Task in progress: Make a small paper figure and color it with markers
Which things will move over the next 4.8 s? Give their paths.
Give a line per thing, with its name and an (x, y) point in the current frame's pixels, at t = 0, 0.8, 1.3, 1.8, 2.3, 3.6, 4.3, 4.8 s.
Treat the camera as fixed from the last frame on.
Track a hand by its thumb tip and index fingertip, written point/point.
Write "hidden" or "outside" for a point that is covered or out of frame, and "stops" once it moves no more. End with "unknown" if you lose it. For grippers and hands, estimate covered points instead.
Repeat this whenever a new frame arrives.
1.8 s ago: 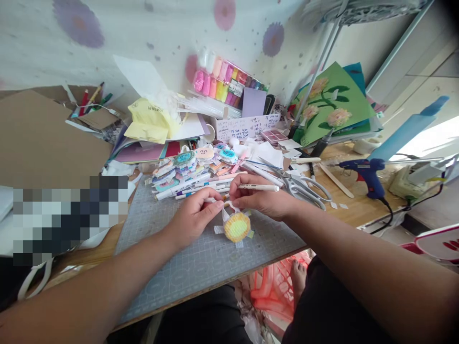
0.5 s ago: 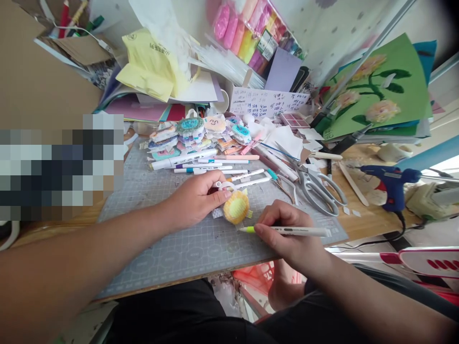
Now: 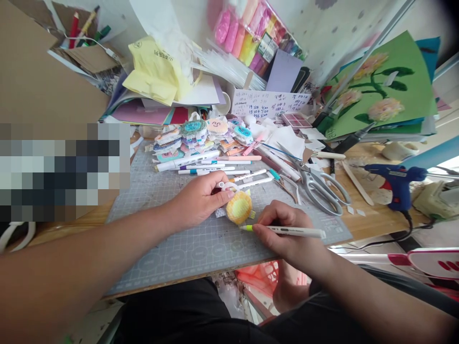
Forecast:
yellow and orange paper figure: (240, 207) (239, 208) (238, 207) (238, 208) (238, 208) (238, 208) (246, 194) (245, 199)
white marker with neon yellow tip: (284, 230) (288, 232) (289, 230) (290, 228) (289, 228) (288, 229) (332, 214) (300, 227)
small white marker cap: (222, 184) (221, 185) (221, 185) (221, 186) (221, 185) (221, 185) (215, 187) (218, 205)
left hand: (235, 192)/(226, 197) (234, 191)/(225, 196) (234, 191)/(225, 196) (233, 191)/(225, 196) (234, 190)/(226, 196) (233, 192)/(225, 197) (237, 200)/(220, 200) (243, 210)/(224, 218)
right hand: (257, 227)/(269, 233) (257, 226)/(269, 233) (258, 225)/(270, 232) (261, 224)/(273, 231) (260, 224)/(271, 231) (260, 226)/(271, 233) (296, 209)/(304, 213) (275, 223)/(279, 229)

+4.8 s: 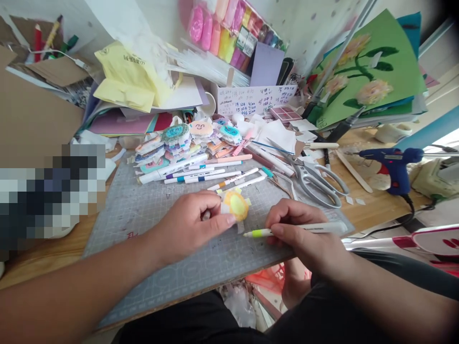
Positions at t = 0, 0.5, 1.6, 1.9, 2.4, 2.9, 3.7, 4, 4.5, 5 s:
yellow and orange paper figure: (235, 204) (240, 210) (243, 212) stops
white marker with neon yellow tip: (296, 229) (296, 242) (287, 239) (287, 239) (287, 240) (289, 238) (292, 239) (289, 239) (284, 243) (286, 242)
left hand: (233, 217)/(214, 228) (229, 223)/(211, 232) (223, 222)/(211, 234) stops
right hand: (269, 228)/(273, 234) (269, 235)/(276, 244) (264, 234)/(268, 242) (263, 234)/(269, 243) (263, 234)/(268, 243) (265, 233)/(271, 242) (267, 233)/(273, 244) (265, 234)/(272, 245) (262, 239)/(268, 248) (260, 239)/(266, 248)

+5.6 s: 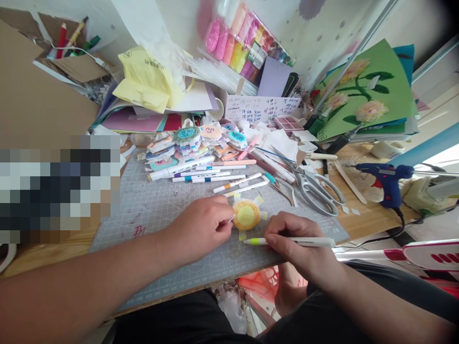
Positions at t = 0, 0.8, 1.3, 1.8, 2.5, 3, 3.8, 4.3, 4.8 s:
yellow and orange paper figure: (246, 215) (246, 213) (248, 210) (243, 226) (251, 230) (251, 230) (248, 226) stops
white marker with neon yellow tip: (289, 242) (296, 237) (439, 211) outside (401, 228) (366, 266) (310, 268) (304, 268) (315, 267)
small white marker cap: hidden hidden hidden hidden (190, 275) (204, 297) hidden hidden hidden
left hand: (226, 220)/(217, 230) (226, 221)/(216, 230) (233, 204)/(221, 198) (253, 205)/(248, 205) (200, 288)/(193, 255) (206, 285)/(219, 271) (236, 241)/(260, 210) (237, 236)/(257, 210) (235, 234)/(255, 212)
right hand: (266, 234)/(271, 245) (274, 231)/(280, 241) (395, 193)/(411, 202) (425, 192)/(446, 206) (375, 219)/(366, 222) (338, 250)/(343, 252) (292, 247)/(302, 269) (284, 248)/(291, 265) (290, 246)/(300, 267)

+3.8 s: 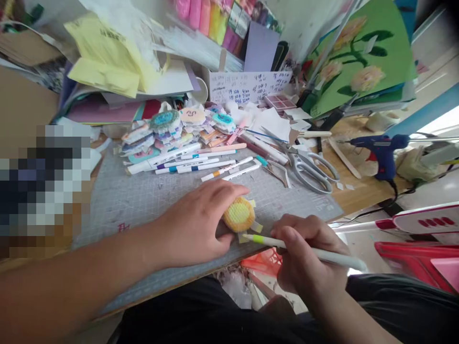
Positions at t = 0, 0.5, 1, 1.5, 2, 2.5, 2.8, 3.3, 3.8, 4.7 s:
white marker with neon yellow tip: (303, 250) (297, 251) (308, 248) (307, 253) (310, 248) (318, 239) (315, 248) (315, 244) (316, 233) (314, 235)
left hand: (228, 230)/(251, 195) (229, 225)/(248, 197) (226, 223)/(245, 199) (227, 223)/(245, 199) (226, 221)/(244, 199) (224, 222)/(243, 200) (225, 222)/(243, 200) (224, 222)/(244, 199) (224, 222)/(243, 198) (220, 223)/(242, 198)
right hand: (285, 231)/(295, 252) (276, 233)/(284, 249) (283, 230)/(293, 250) (280, 234)/(292, 252) (289, 226)/(299, 246) (293, 220)/(301, 240) (289, 225)/(300, 245) (288, 225)/(298, 245) (291, 214)/(304, 233) (288, 212)/(297, 232)

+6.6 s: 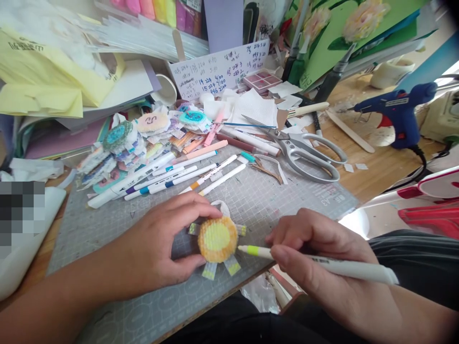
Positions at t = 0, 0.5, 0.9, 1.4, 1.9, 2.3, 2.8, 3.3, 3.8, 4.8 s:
yellow and orange paper figure: (217, 239) (217, 239) (217, 238) (217, 241) (217, 243) (216, 244) (218, 239) (209, 247) (208, 244) (210, 243)
white marker with neon yellow tip: (316, 263) (314, 261) (313, 256) (302, 222) (297, 220) (303, 225) (310, 218) (300, 227) (306, 266) (304, 247)
left hand: (201, 248)/(223, 218) (199, 250)/(223, 219) (198, 250)/(222, 219) (198, 252)/(223, 221) (198, 250)/(222, 221) (196, 249)/(225, 222) (227, 262)/(219, 204) (202, 258)/(224, 215) (202, 255)/(220, 216) (199, 254)/(222, 217)
right hand: (270, 246)/(288, 259) (271, 247)/(288, 257) (272, 245)/(289, 256) (262, 211)/(285, 227) (261, 211)/(283, 225) (268, 214)/(290, 228) (279, 202)/(298, 216) (264, 215)/(288, 230) (259, 250)/(279, 265) (257, 231)/(277, 249)

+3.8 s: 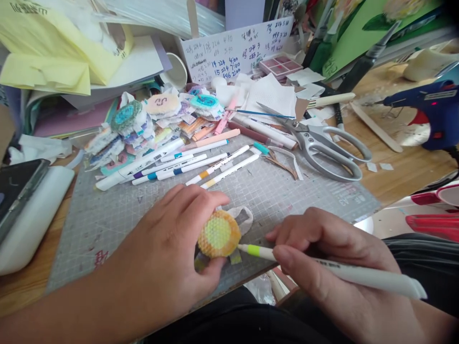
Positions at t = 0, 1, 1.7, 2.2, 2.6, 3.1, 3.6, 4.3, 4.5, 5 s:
yellow and orange paper figure: (218, 235) (220, 234) (220, 236) (221, 238) (220, 236) (220, 236) (220, 236) (220, 229) (220, 228) (225, 222)
white marker with neon yellow tip: (328, 269) (327, 248) (321, 242) (322, 237) (310, 222) (308, 225) (308, 226) (322, 219) (316, 227) (319, 234)
left hand: (210, 245)/(230, 208) (207, 244)/(233, 209) (205, 246)/(234, 211) (198, 249)/(240, 216) (197, 244)/(235, 210) (198, 245)/(232, 211) (197, 243)/(233, 212) (199, 233)/(222, 189) (216, 248)/(228, 199) (210, 233)/(230, 202)
right hand: (274, 246)/(295, 264) (273, 226)/(293, 247) (271, 224)/(294, 245) (274, 211)/(298, 232) (270, 208)/(291, 227) (269, 212)/(291, 232) (267, 212)/(290, 232) (280, 200)/(301, 220) (274, 209)/(294, 228) (273, 216)/(297, 237)

